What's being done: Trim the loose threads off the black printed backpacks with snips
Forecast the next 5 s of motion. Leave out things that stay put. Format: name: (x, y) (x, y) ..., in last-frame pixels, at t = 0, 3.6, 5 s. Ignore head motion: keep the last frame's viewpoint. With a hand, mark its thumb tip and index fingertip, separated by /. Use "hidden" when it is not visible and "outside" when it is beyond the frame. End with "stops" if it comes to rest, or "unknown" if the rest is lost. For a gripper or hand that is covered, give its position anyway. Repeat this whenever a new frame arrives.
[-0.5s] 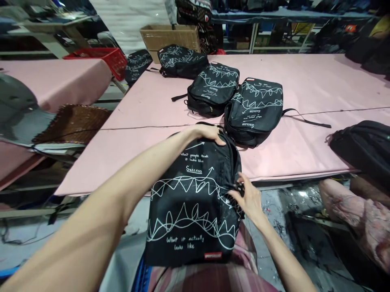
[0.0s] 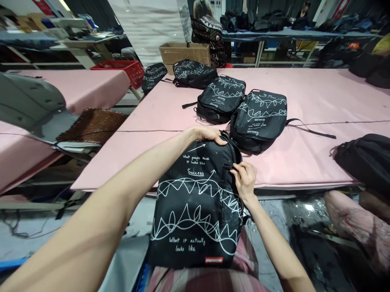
black backpack with white print: (196, 203) (200, 170) (185, 210)
black thread snips: (230, 167) hidden (225, 194)
left hand: (228, 146)/(229, 146) (203, 164)/(206, 156) (148, 253)/(164, 245)
right hand: (233, 169)/(233, 165) (244, 167)/(243, 162) (212, 195)/(214, 190)

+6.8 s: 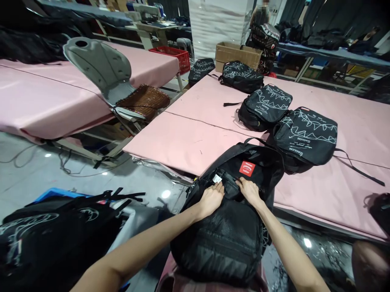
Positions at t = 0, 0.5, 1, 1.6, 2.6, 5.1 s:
black backpack with white print: (227, 213) (224, 210) (224, 211) (230, 210) (235, 203) (223, 205)
left hand: (222, 193)/(224, 188) (222, 189)/(224, 188) (224, 189)/(224, 187) (244, 181)/(244, 183) (272, 213)/(271, 212) (226, 154)/(209, 172)
right hand: (237, 182)/(239, 183) (265, 159)/(261, 151) (270, 194)/(275, 192) (279, 203)/(277, 198) (280, 213)/(276, 212) (253, 221)/(243, 221)

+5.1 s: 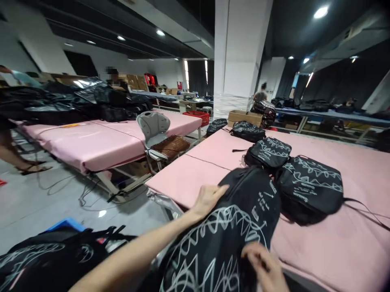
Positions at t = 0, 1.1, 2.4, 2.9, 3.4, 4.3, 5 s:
black backpack with white print: (222, 235) (246, 289) (238, 263) (196, 241) (232, 250) (218, 261) (228, 256)
black thread snips: hidden outside outside hidden hidden (232, 272) outside
left hand: (227, 188)/(214, 202) (248, 275)/(254, 258) outside/(239, 291) (170, 221)/(172, 227) (202, 216)/(202, 212) (237, 240)/(260, 228) (213, 256)/outside
right hand: (249, 257)/(240, 259) outside (276, 291)/outside (252, 239)/(247, 243) (264, 273)/(260, 243) (229, 272)/(224, 277) outside

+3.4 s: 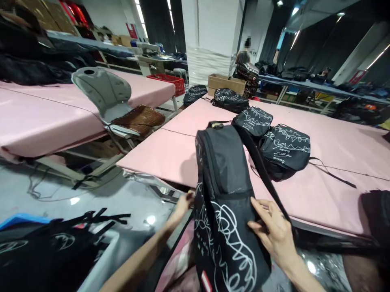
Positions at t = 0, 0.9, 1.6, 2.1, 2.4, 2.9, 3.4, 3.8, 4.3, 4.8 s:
black backpack with white print: (227, 209) (214, 220) (223, 214) (219, 209) (229, 196) (241, 170) (238, 142) (252, 145) (245, 155) (259, 160)
black thread snips: hidden (229, 225) (221, 248) hidden hidden hidden hidden hidden hidden (310, 152)
left hand: (193, 186)/(192, 183) (230, 200)/(250, 187) (209, 217)/(203, 258) (202, 249)/(209, 234) (205, 258)/(209, 238) (204, 267)/(192, 291) (220, 192)/(217, 198) (227, 198)/(220, 189) (223, 162)/(219, 156) (253, 147)/(247, 130)
right hand: (256, 220)/(252, 200) (225, 225)/(221, 229) (229, 257)/(223, 262) (226, 266)/(217, 255) (232, 290)/(215, 271) outside/(223, 291) (241, 205)/(231, 203) (240, 204)/(229, 201) (240, 202)/(238, 206) (292, 146)/(295, 140)

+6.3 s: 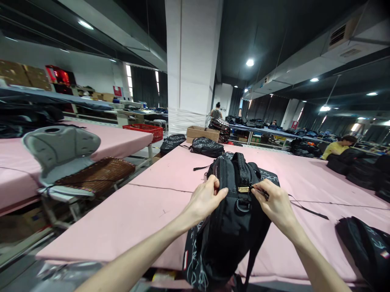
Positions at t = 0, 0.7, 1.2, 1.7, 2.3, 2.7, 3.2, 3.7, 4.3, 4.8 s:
black backpack with white print: (225, 221) (229, 225) (224, 219) (230, 221) (214, 227) (226, 236) (251, 248) (250, 247) (248, 245) (248, 248)
black thread snips: (260, 191) (257, 195) (262, 177) (260, 198) (258, 240) (279, 256) (288, 219) (286, 222) (278, 217) (282, 221)
left hand: (225, 190)/(218, 191) (247, 175)/(243, 165) (222, 163)/(222, 164) (244, 204)/(239, 195) (169, 219)/(177, 203) (190, 232)/(198, 215) (227, 237)/(229, 229) (226, 236)/(229, 227) (227, 236)/(229, 227) (228, 240)/(229, 229)
right hand: (255, 189)/(253, 191) (254, 194)/(252, 196) (255, 174)/(258, 180) (258, 181)/(257, 185) (240, 246)/(234, 219) (262, 267)/(250, 242) (286, 222)/(281, 213) (283, 223)/(280, 219) (281, 218)/(276, 214) (285, 222)/(280, 218)

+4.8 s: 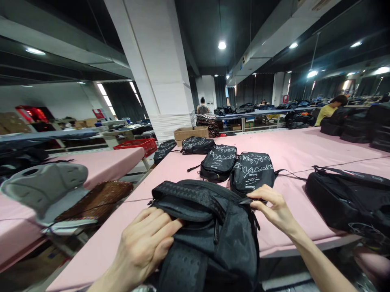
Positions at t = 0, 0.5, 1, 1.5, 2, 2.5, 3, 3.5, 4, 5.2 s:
black backpack with white print: (204, 238) (205, 239) (202, 238) (200, 240) (185, 240) (181, 243) (199, 224) (187, 230) (189, 241) (186, 241)
black thread snips: (249, 200) (244, 199) (240, 199) (234, 187) (211, 179) (202, 173) (218, 154) (207, 160) (223, 171) (250, 172)
left hand: (169, 239)/(183, 226) (171, 241)/(183, 227) (170, 239)/(184, 226) (174, 246)/(192, 213) (197, 220)/(198, 205) (166, 214)/(178, 201) (155, 173)/(164, 178) (175, 175)/(176, 179) (183, 177)/(189, 188) (192, 205)/(173, 212)
right hand: (251, 201)/(247, 198) (245, 201)/(241, 197) (245, 201)/(241, 197) (225, 195)/(224, 180) (199, 195)/(192, 196) (192, 180)/(200, 187) (207, 157)/(216, 164) (193, 165)/(203, 171) (214, 186)/(225, 188) (233, 173)/(233, 183)

